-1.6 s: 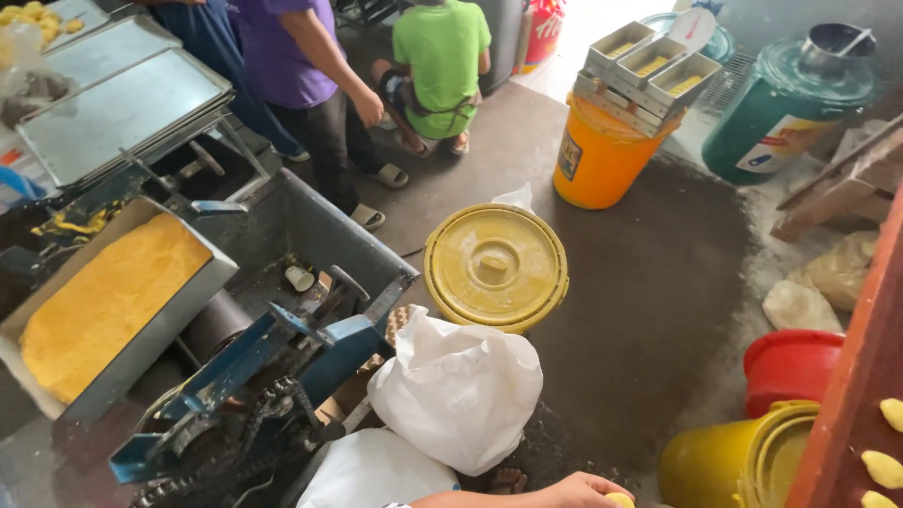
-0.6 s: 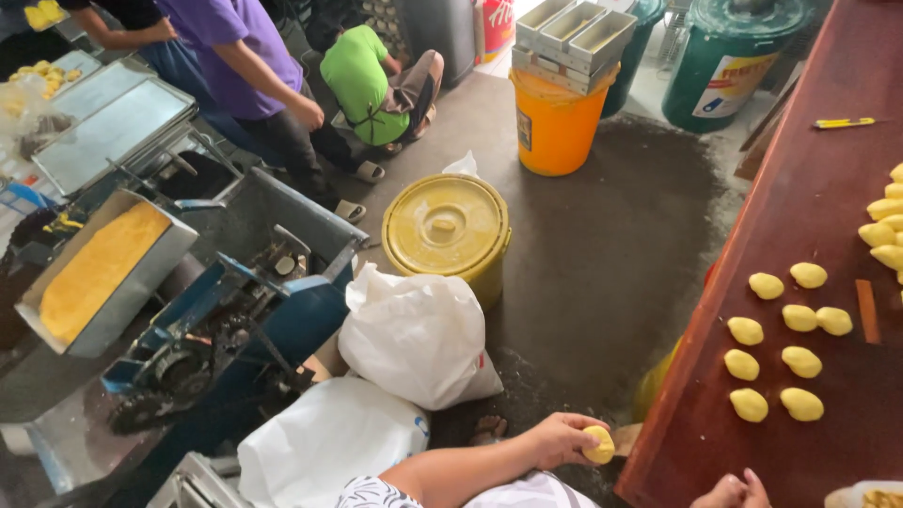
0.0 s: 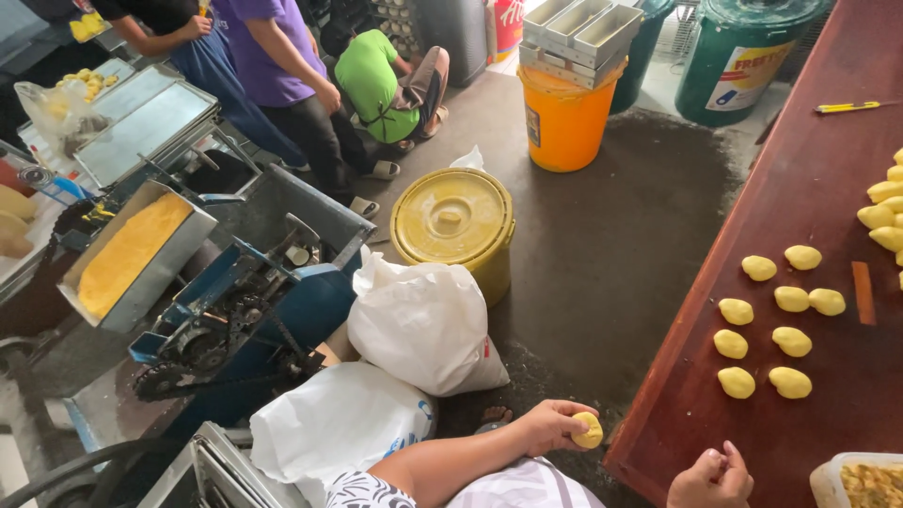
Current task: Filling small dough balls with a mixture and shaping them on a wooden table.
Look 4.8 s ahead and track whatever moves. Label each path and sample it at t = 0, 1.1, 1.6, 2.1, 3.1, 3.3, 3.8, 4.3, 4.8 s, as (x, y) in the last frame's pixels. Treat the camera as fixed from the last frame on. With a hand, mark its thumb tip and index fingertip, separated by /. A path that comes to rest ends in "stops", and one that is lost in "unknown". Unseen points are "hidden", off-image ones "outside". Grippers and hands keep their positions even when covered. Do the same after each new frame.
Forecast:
yellow dough ball: (587, 430) (608, 383) (699, 422) (794, 383) (861, 349) stops
yellow dough ball: hidden hidden hidden hidden (784, 383) (707, 430) (685, 449) (685, 441) (898, 471)
left hand: (586, 425)/(595, 416) (608, 379)/(622, 370) (691, 440)/(725, 417) (794, 393)/(811, 380) (781, 386)/(797, 383) (695, 438)/(721, 429) (774, 488)/(811, 463) (681, 439)/(699, 428) outside
right hand: (715, 456)/(721, 454) (726, 456)/(740, 452) outside (781, 486)/(792, 476) (781, 473)/(800, 474) (785, 484)/(801, 482) outside outside outside

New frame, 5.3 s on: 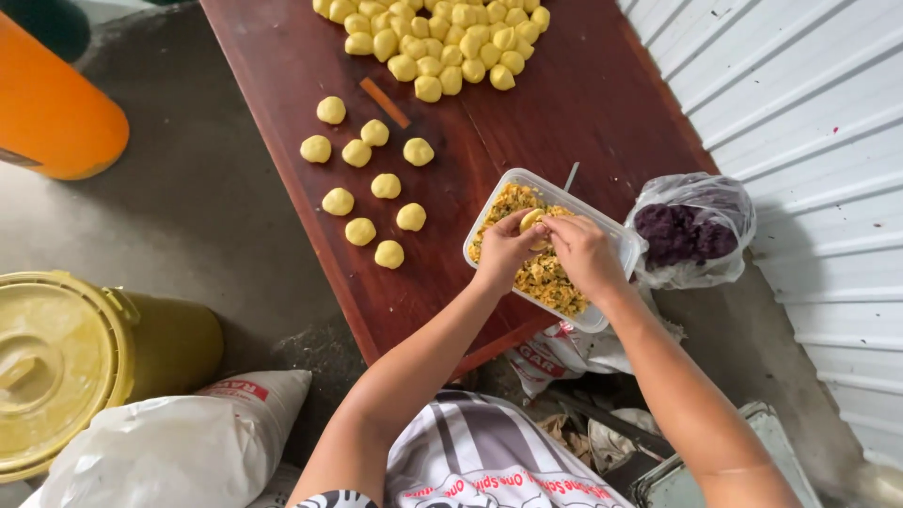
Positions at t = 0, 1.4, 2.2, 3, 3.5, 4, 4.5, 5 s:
yellow dough ball: (533, 224) (520, 263) (422, 320) (430, 321) (307, 139) (295, 116) stops
yellow dough ball: hidden hidden hidden hidden (329, 31) (360, 36) (387, 240) (397, 277)
left hand: (541, 224)/(540, 209) (523, 290)/(515, 244) (416, 334)/(413, 306) (428, 328)/(417, 312) (305, 125)/(288, 98) (369, 32)/(350, 36) (392, 243)/(389, 230) (458, 291)/(446, 252)
right hand: (550, 235)/(542, 220) (537, 280)/(529, 257) (428, 325)/(424, 309) (457, 303)/(445, 285) (432, 274)/(426, 257) (433, 277)/(430, 261) (429, 267)/(425, 256) (516, 346)/(511, 336)

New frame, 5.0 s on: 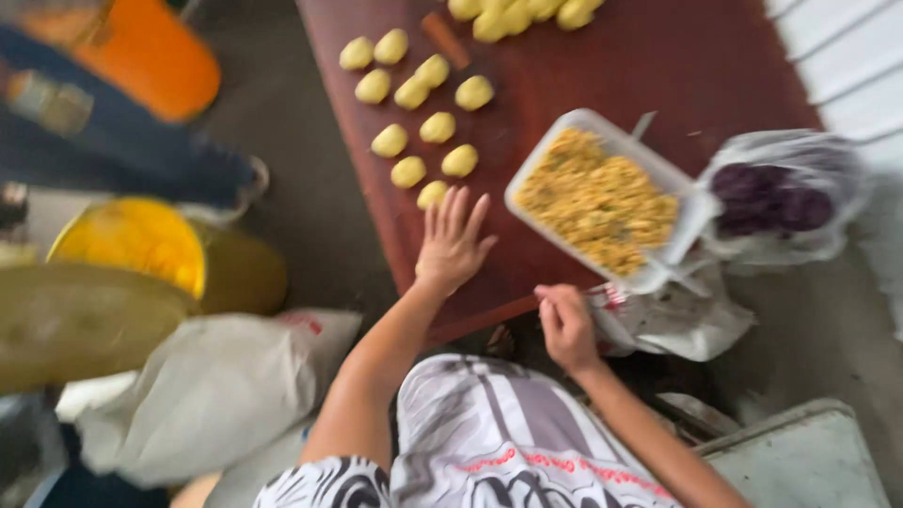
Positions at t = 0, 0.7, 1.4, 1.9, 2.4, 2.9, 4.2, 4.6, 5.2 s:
yellow dough ball: (431, 218) (442, 269) (554, 188) (569, 190) (551, 198) (459, 242) (448, 251) (453, 259) (433, 77)
left hand: (494, 241)/(484, 198) (440, 273)/(442, 240) (543, 173)/(558, 172) (567, 197)/(575, 174) (547, 203)/(556, 181) (457, 248)/(460, 232) (445, 265)/(452, 258) (465, 269)/(460, 262) (451, 51)/(426, 10)
right hand: (547, 300)/(542, 290) (572, 210)/(587, 184) (572, 187)/(570, 177) (579, 189)/(585, 176) (558, 214)/(564, 193) (472, 257)/(470, 232) (458, 267)/(456, 257) (492, 243)/(488, 226) (504, 235)/(500, 220)

